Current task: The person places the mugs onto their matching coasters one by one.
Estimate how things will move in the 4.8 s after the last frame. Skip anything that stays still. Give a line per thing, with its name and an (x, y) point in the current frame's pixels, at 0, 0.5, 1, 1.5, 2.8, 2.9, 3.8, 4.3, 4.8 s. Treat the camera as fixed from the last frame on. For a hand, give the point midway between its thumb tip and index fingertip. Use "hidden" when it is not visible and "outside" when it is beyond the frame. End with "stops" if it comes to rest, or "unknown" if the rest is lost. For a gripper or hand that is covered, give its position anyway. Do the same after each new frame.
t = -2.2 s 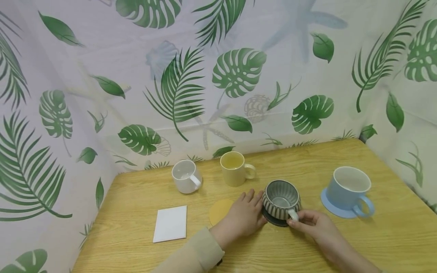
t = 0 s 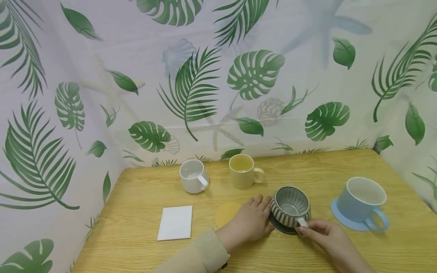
right hand: (298, 221) (299, 220) (302, 221) (305, 219) (307, 203) (306, 201) (295, 185) (288, 180) (283, 176)

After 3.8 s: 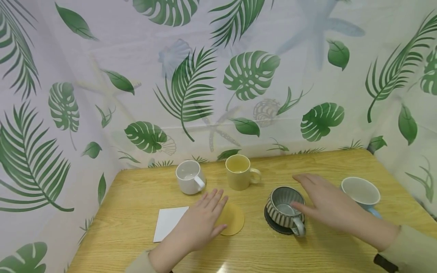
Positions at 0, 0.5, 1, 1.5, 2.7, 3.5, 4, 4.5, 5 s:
left hand: (233, 204) (226, 205) (221, 207) (217, 207) (219, 209) (222, 211) (223, 212) unknown
right hand: (291, 185) (284, 180) (279, 176) (273, 172) (267, 167) (263, 166) (259, 166) (261, 171) (260, 171)

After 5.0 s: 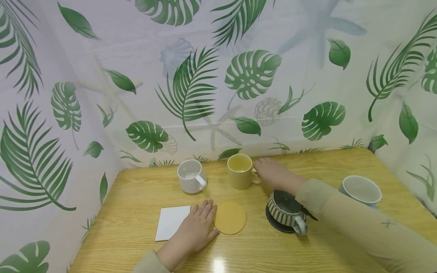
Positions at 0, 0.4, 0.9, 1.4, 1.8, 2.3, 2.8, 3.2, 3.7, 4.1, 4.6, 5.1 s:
yellow mug: (240, 171) (241, 171) (240, 172) (240, 172) (241, 173) (246, 176) (249, 175) (247, 173) (243, 175) (240, 178) (236, 183) (233, 188)
right hand: (261, 170) (260, 172) (258, 171) (257, 169) (257, 169) (259, 167) (262, 165) (264, 163) (262, 165) (260, 167) (256, 172) (253, 177)

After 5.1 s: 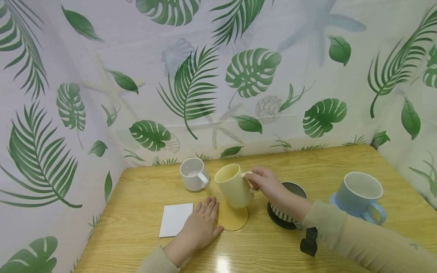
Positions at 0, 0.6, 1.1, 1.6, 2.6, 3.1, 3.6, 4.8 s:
yellow mug: (234, 186) (231, 191) (229, 191) (228, 194) (227, 202) stops
right hand: (254, 175) (250, 181) (248, 182) (244, 189) (240, 210) (239, 216) stops

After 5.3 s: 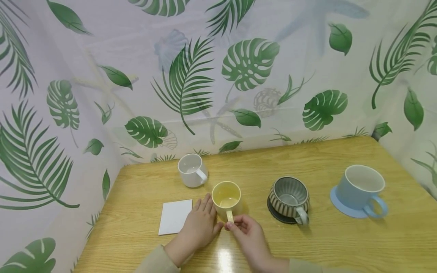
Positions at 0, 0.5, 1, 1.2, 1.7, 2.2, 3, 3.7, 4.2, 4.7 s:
right hand: (234, 215) (233, 214) (233, 214) (233, 214) (234, 214) (238, 214) (244, 199) (241, 184) (238, 177) (233, 170)

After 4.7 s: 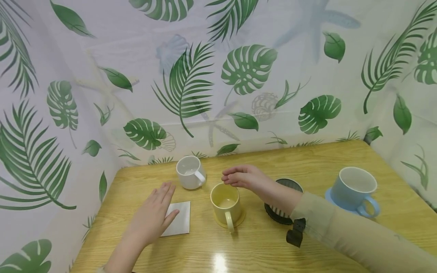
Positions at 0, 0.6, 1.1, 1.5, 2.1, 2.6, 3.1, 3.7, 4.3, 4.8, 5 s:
left hand: (187, 193) (175, 192) (169, 199) (169, 206) (170, 212) (173, 214) stops
right hand: (232, 172) (225, 164) (220, 161) (216, 158) (214, 161) (209, 164) (210, 166) (208, 171) stops

